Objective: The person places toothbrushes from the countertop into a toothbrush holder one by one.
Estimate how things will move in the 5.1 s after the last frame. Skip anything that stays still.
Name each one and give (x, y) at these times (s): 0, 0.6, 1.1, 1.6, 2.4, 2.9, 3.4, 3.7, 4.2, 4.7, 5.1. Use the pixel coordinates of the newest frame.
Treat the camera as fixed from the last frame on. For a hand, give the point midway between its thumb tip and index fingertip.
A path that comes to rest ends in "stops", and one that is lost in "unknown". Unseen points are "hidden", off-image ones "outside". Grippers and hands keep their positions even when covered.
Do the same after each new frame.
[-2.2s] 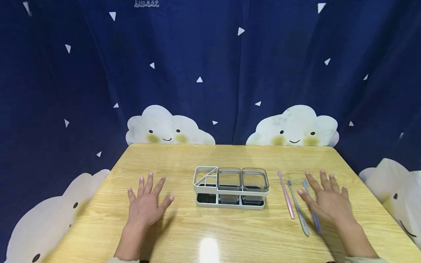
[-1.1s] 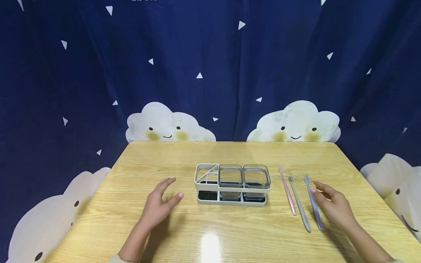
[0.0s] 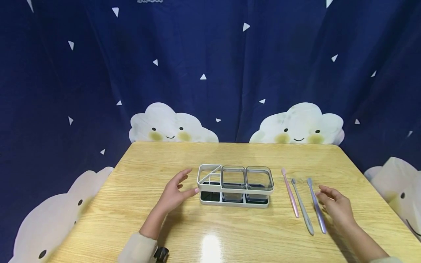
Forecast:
lavender-blue toothbrush: (316, 205) (316, 205) (316, 205) (316, 205) (316, 205) (316, 205) (317, 206) (318, 206) (320, 201) (319, 198) (319, 195)
left hand: (197, 179) (202, 174) stops
right hand: (319, 189) (320, 188) (319, 188) (318, 188) (316, 191) (312, 194) (312, 195) (313, 195) (316, 189) (315, 184) (316, 179)

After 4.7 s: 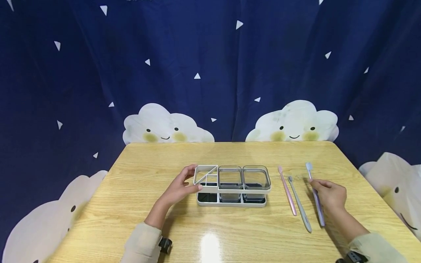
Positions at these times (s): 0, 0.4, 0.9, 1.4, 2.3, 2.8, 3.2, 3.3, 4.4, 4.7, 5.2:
lavender-blue toothbrush: (316, 195) (316, 192) (315, 187) (310, 182) (294, 172) (282, 165) (273, 159) (272, 158) (240, 152) (234, 154) (223, 160)
right hand: (311, 181) (312, 177) (315, 172) (312, 169) (297, 160) (284, 153) (276, 149) (275, 148) (244, 144) (239, 147) (228, 153)

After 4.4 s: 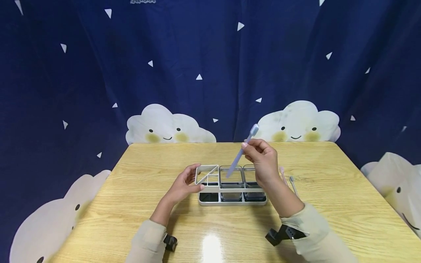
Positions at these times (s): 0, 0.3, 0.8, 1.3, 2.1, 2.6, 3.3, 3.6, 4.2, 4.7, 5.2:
lavender-blue toothbrush: (241, 152) (235, 154) (225, 160) (221, 165) (218, 172) stops
right hand: (245, 144) (240, 146) (230, 152) (224, 158) (220, 166) (219, 170) (228, 161) (235, 161) (249, 163) (261, 165) (272, 167)

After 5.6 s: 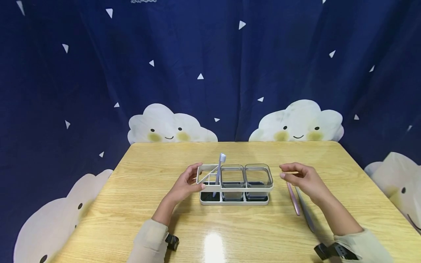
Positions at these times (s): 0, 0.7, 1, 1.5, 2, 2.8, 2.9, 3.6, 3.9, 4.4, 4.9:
gray toothbrush: (303, 205) (303, 205) (303, 205) (303, 205) (303, 205) (303, 205) (303, 204) (304, 205) (305, 205) (310, 200) (311, 199)
right hand: (282, 171) (297, 176) (302, 181) (302, 183) (300, 186) (299, 190) (299, 190) (298, 194) (299, 194) (304, 187) (305, 182)

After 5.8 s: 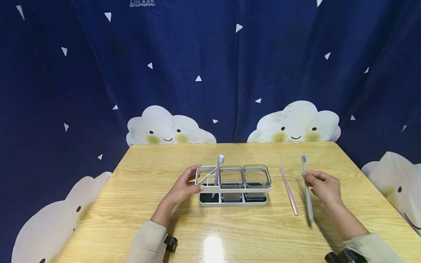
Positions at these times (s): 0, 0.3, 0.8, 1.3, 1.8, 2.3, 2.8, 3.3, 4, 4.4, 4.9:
gray toothbrush: (307, 188) (302, 185) (297, 176) (293, 166) (278, 160) (262, 156) (251, 157) (237, 157) (226, 165) (221, 170) (219, 173)
right hand: (304, 172) (302, 168) (298, 161) (297, 152) (283, 146) (269, 144) (257, 146) (246, 148) (232, 157) (226, 161) (223, 165)

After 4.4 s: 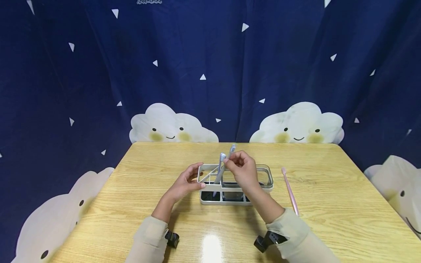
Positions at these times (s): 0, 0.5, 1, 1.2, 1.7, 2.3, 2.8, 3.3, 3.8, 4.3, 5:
gray toothbrush: (224, 169) (221, 171) (219, 176) stops
right hand: (228, 160) (225, 164) (223, 170) (222, 171) (223, 170) (232, 167) (242, 167) (255, 166) (267, 167) (277, 167) (290, 170)

